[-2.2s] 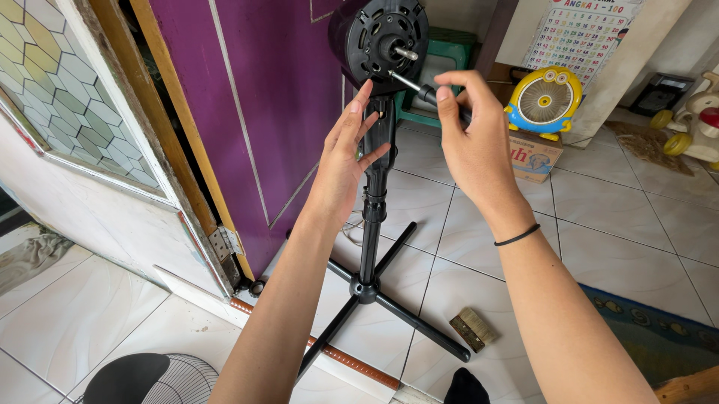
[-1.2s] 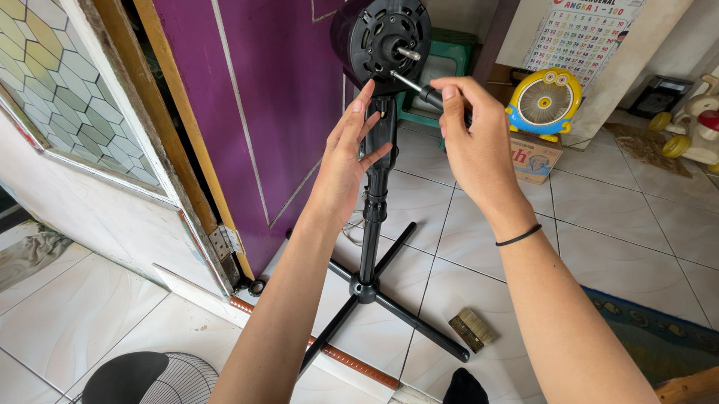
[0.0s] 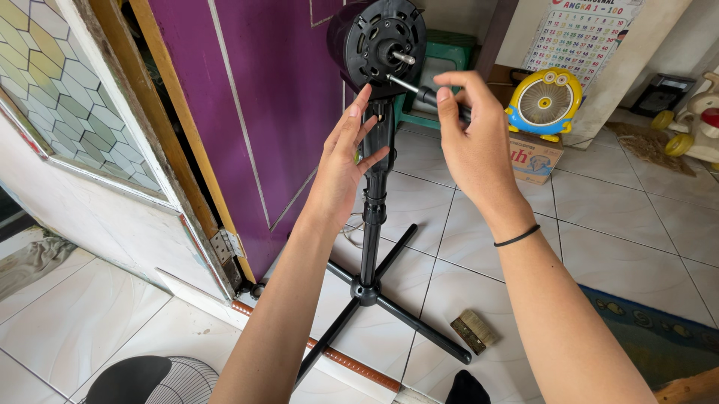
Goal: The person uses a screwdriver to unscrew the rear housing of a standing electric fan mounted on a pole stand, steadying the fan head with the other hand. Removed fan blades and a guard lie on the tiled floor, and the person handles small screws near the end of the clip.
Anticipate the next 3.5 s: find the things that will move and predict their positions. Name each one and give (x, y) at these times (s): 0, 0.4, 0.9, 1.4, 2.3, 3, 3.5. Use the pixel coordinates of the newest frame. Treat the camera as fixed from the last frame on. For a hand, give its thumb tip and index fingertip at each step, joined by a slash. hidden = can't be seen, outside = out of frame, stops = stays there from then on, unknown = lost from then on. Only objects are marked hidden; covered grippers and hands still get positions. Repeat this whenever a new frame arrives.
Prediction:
right hand: (437, 90)/(435, 82) (437, 94)/(434, 84) (435, 93)/(435, 83) (437, 100)/(437, 87) (421, 101)/(405, 80) (418, 100)/(399, 75) (433, 102)/(409, 80)

